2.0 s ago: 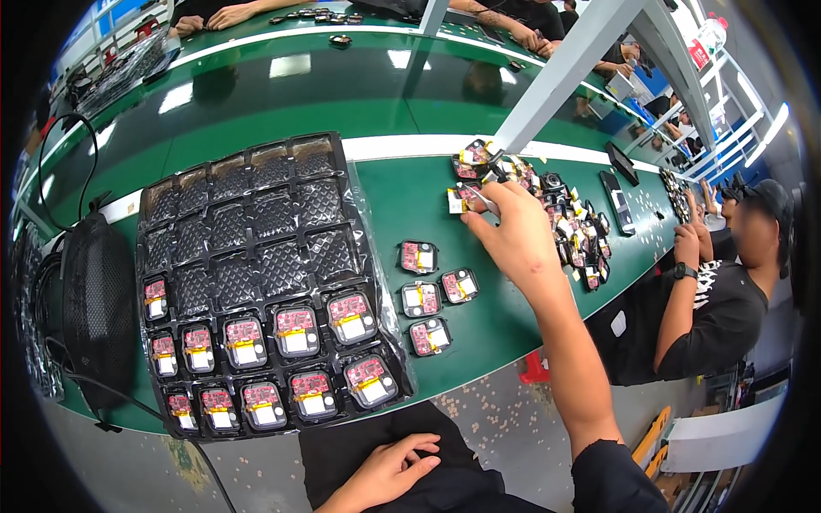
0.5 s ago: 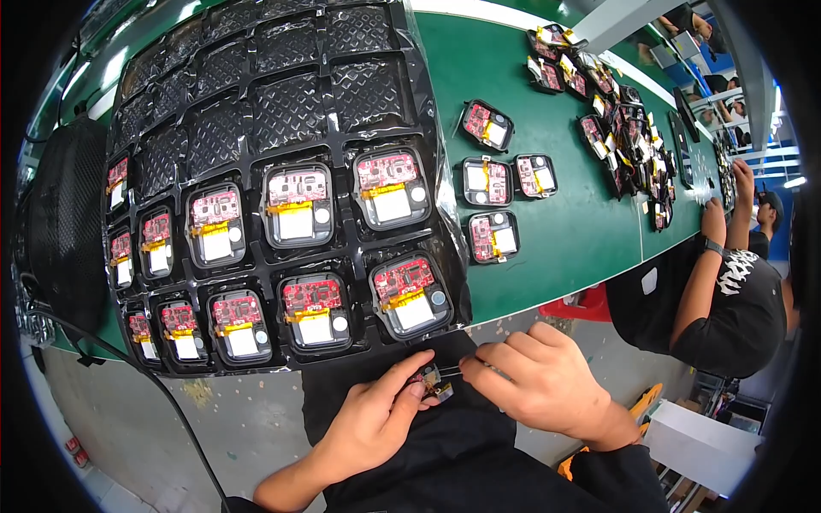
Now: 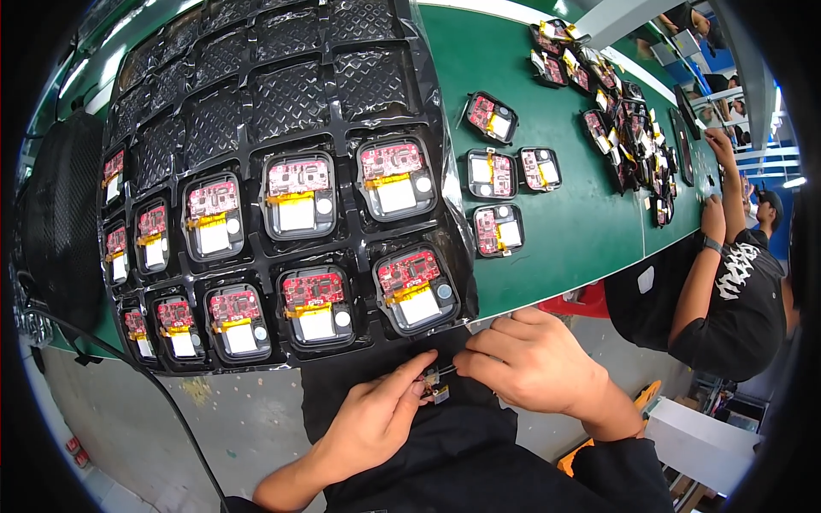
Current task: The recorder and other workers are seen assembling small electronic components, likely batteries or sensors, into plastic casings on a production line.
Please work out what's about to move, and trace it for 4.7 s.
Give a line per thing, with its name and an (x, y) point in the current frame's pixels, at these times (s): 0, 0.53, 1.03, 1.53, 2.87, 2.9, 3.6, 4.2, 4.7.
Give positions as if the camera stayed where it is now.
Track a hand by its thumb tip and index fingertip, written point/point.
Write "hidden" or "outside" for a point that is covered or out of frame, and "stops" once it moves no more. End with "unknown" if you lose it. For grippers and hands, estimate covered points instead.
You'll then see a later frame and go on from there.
black casing with red circuit board and battery: (432, 386) (429, 384) (424, 379) (420, 366) (419, 361) (419, 362) (416, 362) stops
metal tweezers: (448, 371) (444, 370) (443, 365) (444, 357) (446, 347) (446, 347) (440, 352) (447, 362) hidden
left hand: (417, 384)/(431, 355) (415, 384)/(427, 355) (408, 380)/(421, 354) (412, 376)/(410, 337) (406, 369)/(402, 330) (406, 369)/(402, 329) (405, 373)/(403, 335) (396, 371)/(399, 337) (401, 365)/(400, 329)
right hand: (482, 374)/(472, 360) (478, 372)/(471, 360) (482, 373)/(469, 357) (471, 365)/(471, 349) (468, 357)/(474, 343) (469, 357)/(475, 343) (456, 358)/(462, 346) (470, 359)/(475, 349) (494, 323)/(498, 308)

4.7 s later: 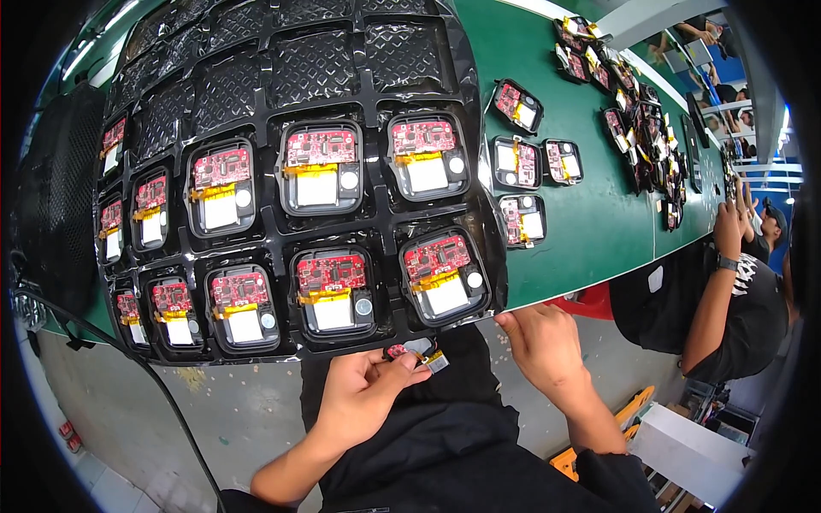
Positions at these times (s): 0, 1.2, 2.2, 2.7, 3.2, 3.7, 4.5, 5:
metal tweezers: hidden (453, 364) (446, 362) (450, 358) (448, 361) (450, 356) (447, 353) (462, 348)
left hand: (408, 358)/(407, 321) (419, 360)/(420, 330) (416, 367)/(419, 333) (417, 364)/(426, 335) (423, 364)/(430, 338) (418, 365)/(425, 333) (414, 365)/(419, 333) (422, 369)/(410, 324)
right hand: (502, 318)/(506, 303) (455, 369)/(456, 353) (443, 366)/(443, 356) (447, 365)/(459, 360) (445, 370)/(454, 361) (446, 366)/(448, 357) (439, 359)/(443, 347) (433, 358)/(441, 342)

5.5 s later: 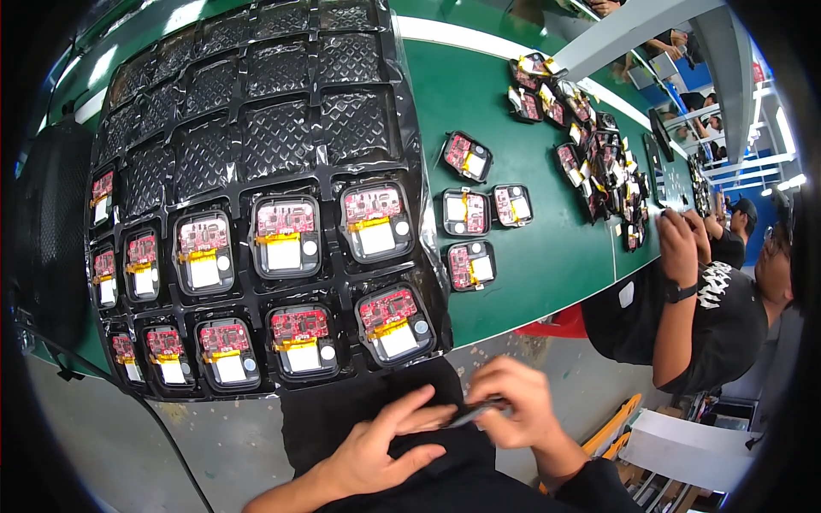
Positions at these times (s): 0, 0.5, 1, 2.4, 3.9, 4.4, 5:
black casing with red circuit board and battery: (470, 414) (533, 251) stops
black casing with red circuit board and battery: (570, 163) (570, 163) (562, 211) (436, 416) (395, 392) (394, 393) (388, 389)
metal tweezers: hidden hidden hidden (459, 428) (424, 390) stops
left hand: (438, 451)/(427, 387) outside outside (459, 434)/(448, 369) (403, 407)/(403, 363) (397, 410)/(404, 363) (396, 399)/(393, 361)
right hand: (468, 411)/(470, 395) (554, 236)/(572, 201) (563, 236)/(576, 212) (451, 428)/(443, 388) (451, 400)/(443, 382) (441, 404)/(435, 387) (436, 403)/(435, 385)

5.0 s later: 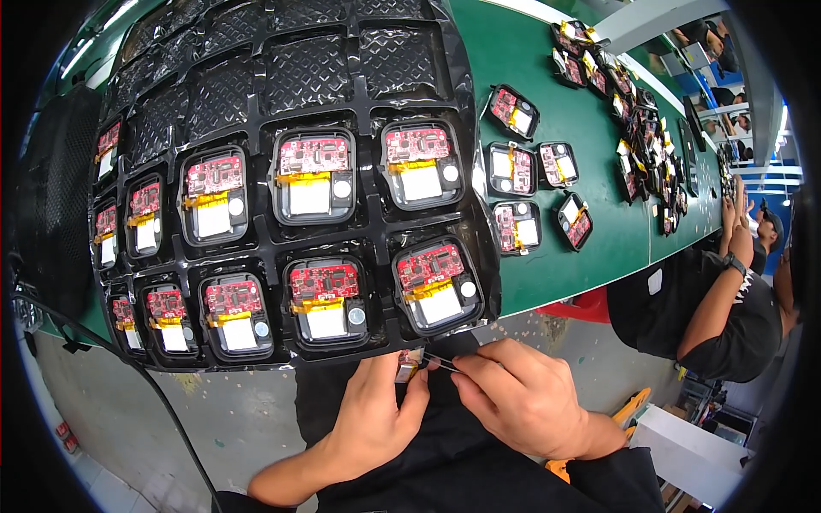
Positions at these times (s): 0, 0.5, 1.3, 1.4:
right hand: (460, 382)/(462, 362) (454, 380)/(451, 362) (510, 330)/(508, 301) (511, 328)/(511, 300)

